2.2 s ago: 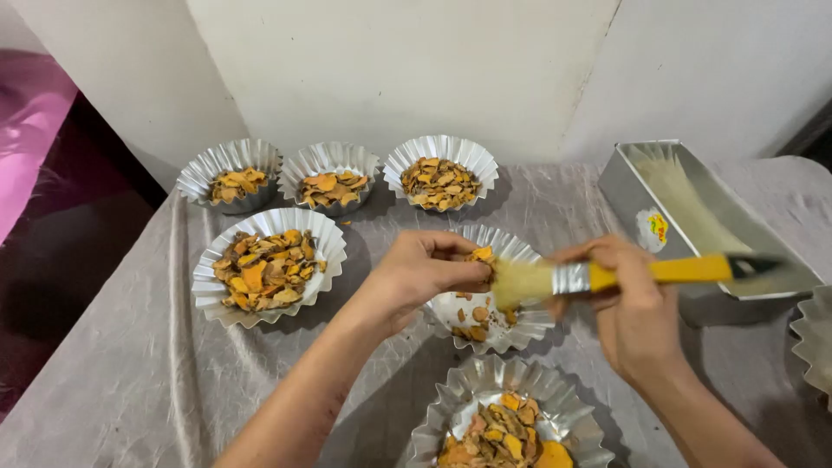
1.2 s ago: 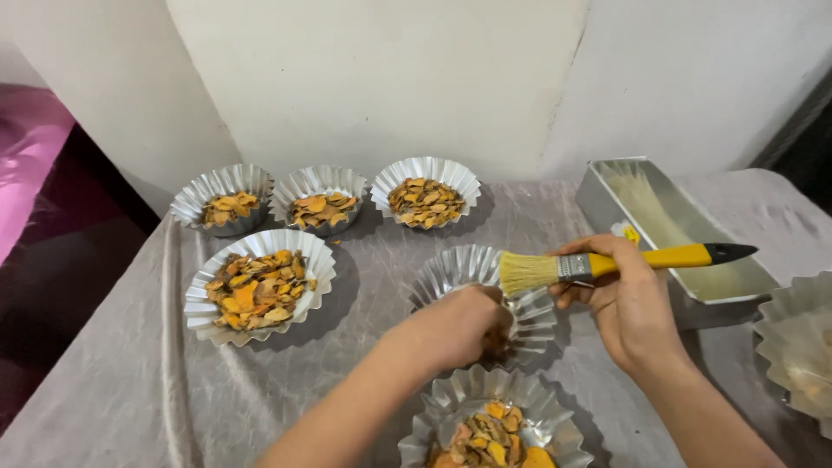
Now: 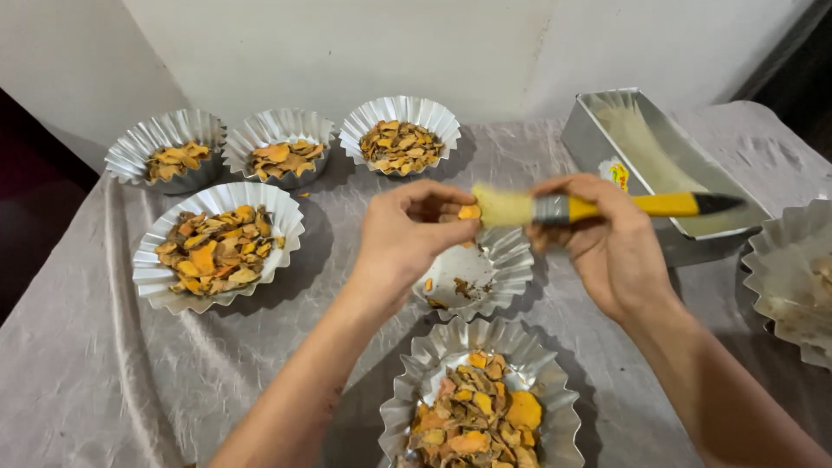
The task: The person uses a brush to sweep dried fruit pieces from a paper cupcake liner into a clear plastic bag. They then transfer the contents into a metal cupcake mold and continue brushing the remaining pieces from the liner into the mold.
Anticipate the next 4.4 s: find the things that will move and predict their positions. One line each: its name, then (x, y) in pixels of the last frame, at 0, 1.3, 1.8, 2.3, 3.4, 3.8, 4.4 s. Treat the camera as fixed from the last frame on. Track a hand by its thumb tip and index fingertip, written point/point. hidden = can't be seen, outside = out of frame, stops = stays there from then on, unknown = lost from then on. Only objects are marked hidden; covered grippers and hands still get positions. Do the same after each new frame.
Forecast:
yellow-handled paintbrush: (605, 207) (589, 287) stops
clear plastic zip bag: hidden hidden (701, 122) (521, 198) (533, 209) (557, 196) (507, 192)
right hand: (577, 184)/(545, 195) (685, 160)/(711, 143) (757, 139)/(750, 133) (593, 198)/(580, 182) (531, 244)/(532, 244) (544, 237)/(551, 229) (555, 236)/(560, 199)

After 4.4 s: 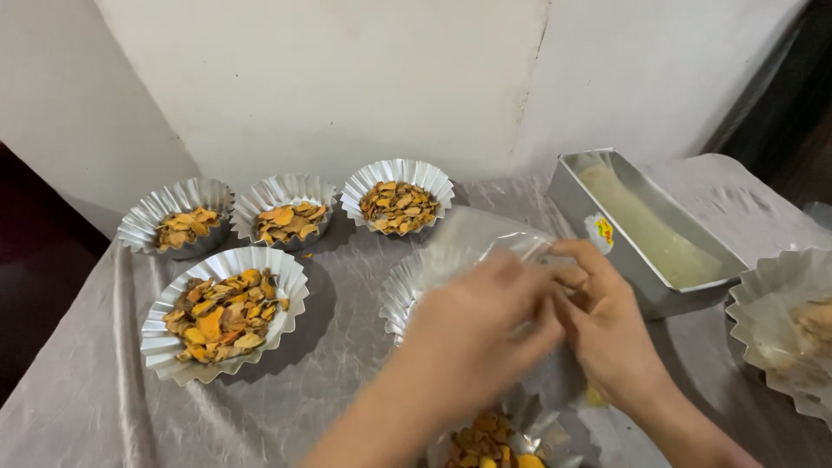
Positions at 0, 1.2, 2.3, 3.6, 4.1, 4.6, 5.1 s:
clear plastic zip bag: (494, 254) (537, 230) (544, 249) (564, 274) (562, 267) (484, 301) (330, 346)
left hand: (546, 317)/(541, 306) (425, 209)/(413, 210) (455, 255)/(460, 257) (434, 254)/(442, 243) (407, 236)/(421, 231) (540, 370)/(581, 266) (388, 423)/(419, 313)
right hand: (542, 291)/(543, 256) (588, 254)/(599, 229) (568, 280)/(566, 267) (623, 346)/(605, 256) (619, 338)/(596, 261) (563, 302)/(541, 321) outside/(454, 454)

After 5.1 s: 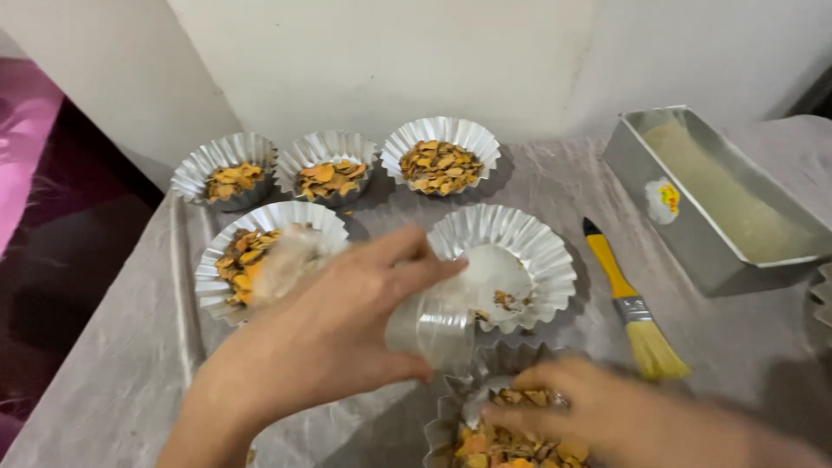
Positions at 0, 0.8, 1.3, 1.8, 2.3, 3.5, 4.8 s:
clear plastic zip bag: (377, 299) (419, 384) (436, 390) (388, 345) (433, 391) (456, 408) (489, 392)
pile of dried orange slices: (517, 436) (539, 435) (527, 421) (510, 446) (532, 425) (561, 422) (474, 374)
left hand: (433, 379)/(470, 271) outside/(498, 348) outside/(503, 332) (415, 433)/(426, 267) outside/(498, 343) (492, 464)/(536, 366) outside/(524, 308)
right hand: (545, 460)/(494, 416) (560, 458)/(530, 392) (555, 445)/(540, 354) (615, 397)/(607, 387) (500, 451)/(510, 425) (574, 466)/(552, 401) (624, 383)/(589, 377)

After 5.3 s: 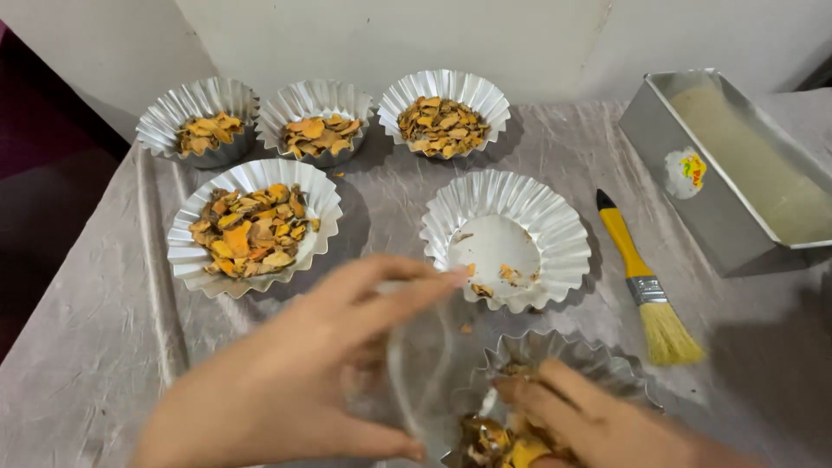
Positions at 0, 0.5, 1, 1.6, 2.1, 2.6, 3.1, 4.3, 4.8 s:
clear plastic zip bag: (410, 364) (442, 379) (448, 387) (489, 416) (506, 420) (298, 327) (437, 382) (480, 420) (375, 269)
pile of dried orange slices: (510, 436) (499, 453) (491, 452) (570, 447) (581, 466) (358, 361) (416, 380) hidden (340, 321)
left hand: (424, 460)/(474, 278) (450, 456)/(492, 299) (451, 458)/(497, 300) outside/(543, 322) outside/(565, 291) outside/(337, 151) outside/(488, 276) outside/(545, 326) (422, 370)/(366, 164)
right hand: outside/(500, 391) outside/(490, 417) outside/(463, 439) (582, 452)/(539, 405) (613, 449)/(550, 406) (616, 459)/(591, 432) (560, 462)/(524, 423) (619, 443)/(559, 389) outside

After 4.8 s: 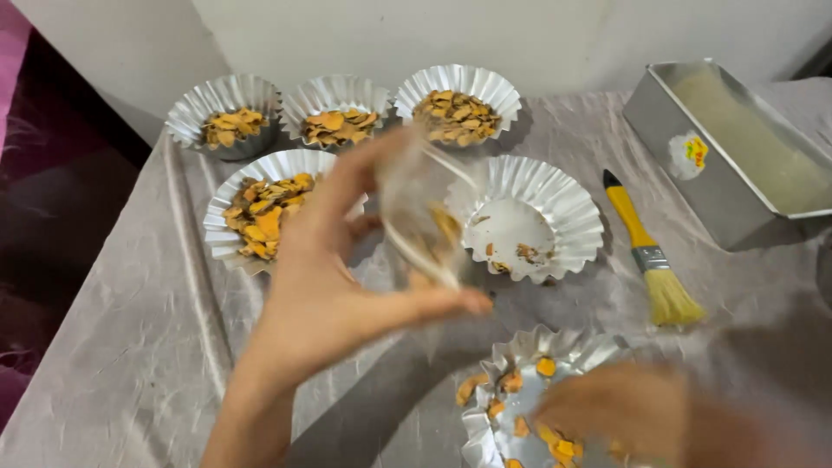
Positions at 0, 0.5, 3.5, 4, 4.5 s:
clear plastic zip bag: (429, 227) (414, 223) (498, 274) (493, 264) (407, 252)
large fluted metal mold: (553, 406) (553, 406) (653, 141) (653, 262) (652, 343)
pile of dried orange slices: (435, 244) (411, 246) (476, 296) (474, 281) (419, 289)
left hand: (475, 314)/(417, 135) (468, 271)/(401, 131) (560, 332)/(483, 195) (559, 320)/(473, 180) (399, 262)/(383, 125)
right hand: (554, 431)/(570, 437) (567, 462)/(510, 419) outside unknown

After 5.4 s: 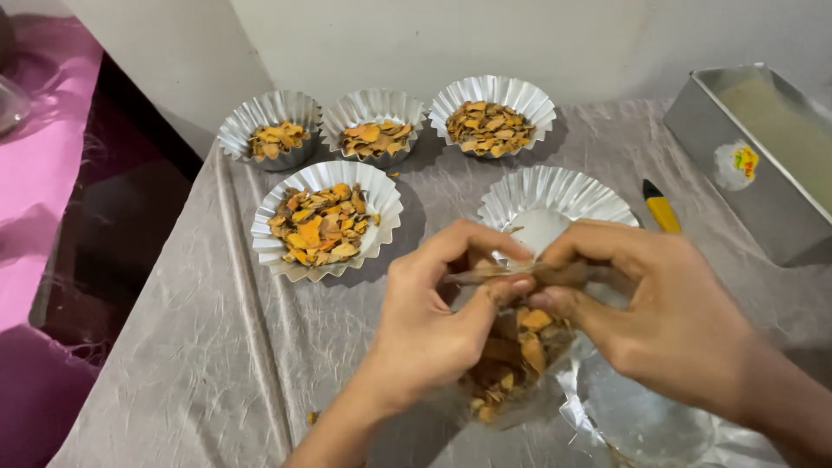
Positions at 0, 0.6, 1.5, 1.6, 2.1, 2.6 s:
clear plastic zip bag: (514, 331) (517, 310) (512, 328) (529, 305) (606, 219) (634, 182)
pile of dried orange slices: (514, 358) (517, 330) (515, 344) (525, 325) (584, 239) (627, 189)
left hand: (514, 281)/(525, 254) (504, 245)/(501, 253) (513, 267)/(522, 275) (513, 260)/(518, 262) (520, 265)/(504, 238) (450, 217)/(451, 205)
right hand: (531, 296)/(535, 299) (552, 280)/(554, 272) (549, 297)/(530, 284) (576, 292)/(570, 280) (692, 172)/(676, 188) (684, 121)/(661, 136)

